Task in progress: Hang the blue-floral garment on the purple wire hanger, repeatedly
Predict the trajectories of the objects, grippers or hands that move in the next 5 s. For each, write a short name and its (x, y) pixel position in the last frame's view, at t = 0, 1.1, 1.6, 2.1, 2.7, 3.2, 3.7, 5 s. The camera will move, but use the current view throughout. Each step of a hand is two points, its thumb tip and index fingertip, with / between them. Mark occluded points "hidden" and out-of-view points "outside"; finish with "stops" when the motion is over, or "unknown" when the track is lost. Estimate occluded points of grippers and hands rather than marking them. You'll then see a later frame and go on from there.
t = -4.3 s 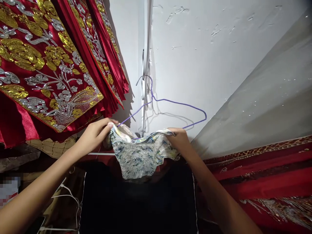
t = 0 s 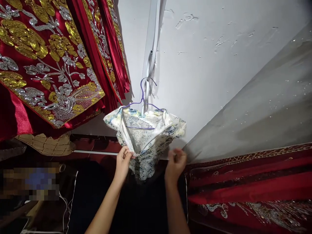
blue-floral white garment: (145, 140) (137, 139) (140, 139) (133, 141) (135, 171) (127, 158) (139, 158) (145, 148)
purple wire hanger: (144, 110) (144, 110) (144, 110) (144, 110) (144, 110) (144, 110) (156, 117) (146, 112)
left hand: (134, 151)/(133, 151) (139, 163)/(140, 165) (141, 122)/(143, 118) unknown
right hand: (169, 151)/(173, 149) (141, 122)/(139, 131) (148, 121)/(143, 129) (137, 157)/(137, 167) (138, 169)/(130, 161) (147, 130)/(144, 125) (160, 144)/(162, 148) (185, 132)/(193, 117)

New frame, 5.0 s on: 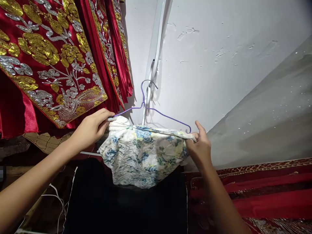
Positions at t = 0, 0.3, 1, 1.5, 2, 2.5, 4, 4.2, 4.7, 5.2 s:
blue-floral white garment: (144, 153) (148, 153) (140, 148) (146, 144) (113, 182) (137, 143) (148, 139) (144, 143) (144, 145) (138, 140)
purple wire hanger: (146, 117) (145, 118) (142, 112) (124, 115) (124, 144) (158, 114) (149, 114) stops
left hand: (109, 121)/(117, 117) (109, 115)/(112, 110) (110, 115)/(110, 119) (128, 113)/(125, 108) (141, 146)/(139, 152) (108, 131)/(123, 131) (136, 171)/(136, 176) (140, 173)/(137, 178) (149, 128)/(154, 124) (92, 131)/(92, 136)
right hand: (185, 138)/(193, 124) (194, 149)/(196, 153) unknown

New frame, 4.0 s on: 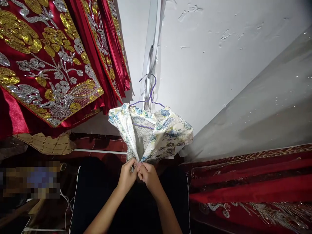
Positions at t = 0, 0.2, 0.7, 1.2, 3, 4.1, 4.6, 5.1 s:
blue-floral white garment: (149, 133) (146, 138) (146, 140) (140, 135) (134, 150) (152, 143) (157, 140) (145, 138)
purple wire hanger: (149, 109) (149, 109) (149, 109) (149, 109) (149, 109) (149, 108) (169, 93) (150, 95)
left hand: (139, 165)/(139, 170) (142, 167)/(140, 172) (151, 122)/(156, 117) (91, 128)/(91, 133) unknown
right hand: (140, 162)/(139, 171) (153, 130)/(152, 139) (154, 121)/(150, 130) (141, 148)/(141, 159) (158, 137)/(164, 140) unknown

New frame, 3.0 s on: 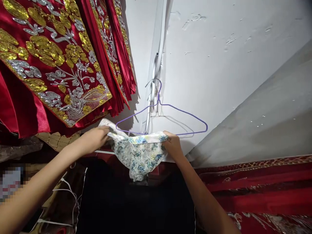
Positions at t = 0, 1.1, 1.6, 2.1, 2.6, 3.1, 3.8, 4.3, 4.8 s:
blue-floral white garment: (139, 151) (157, 145) (161, 142) (150, 139) (142, 138) (154, 142) (145, 137) (148, 143) (146, 138)
purple wire hanger: (160, 117) (153, 111) (168, 99) (155, 100) (142, 101) (150, 109) stops

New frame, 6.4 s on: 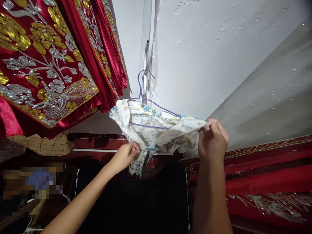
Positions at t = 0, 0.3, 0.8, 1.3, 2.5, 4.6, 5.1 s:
blue-floral white garment: (154, 133) (156, 140) (130, 152) (138, 160) (140, 143) (118, 191) (133, 124)
purple wire hanger: (145, 110) (149, 112) (142, 111) (142, 111) (148, 112) (130, 142) (148, 94)
left hand: (142, 146)/(139, 150) (132, 113)/(123, 104) (104, 135)/(104, 131) (154, 175)/(150, 162) (111, 127)/(108, 128) (156, 130)/(165, 129) (122, 140)/(123, 137)
right hand: (205, 111)/(201, 114) (201, 145)/(202, 145) (159, 148)/(159, 145) (149, 140)/(147, 147) (166, 132)/(168, 137) unknown

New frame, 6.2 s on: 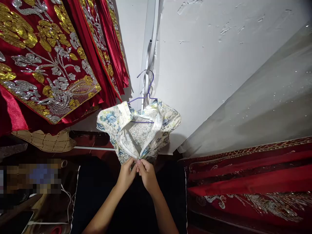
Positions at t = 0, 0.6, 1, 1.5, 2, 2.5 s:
blue-floral white garment: (139, 130) (131, 132) (137, 132) (146, 138) (149, 155) (134, 152)
left hand: (136, 164)/(138, 166) (134, 154)/(134, 156) (134, 109)/(133, 109) (116, 138)/(115, 141) (148, 151)/(153, 144) (120, 158)/(109, 161)
right hand: (138, 161)/(136, 170) (151, 110)/(148, 117) (144, 125)/(141, 132) (145, 153)/(145, 163) unknown

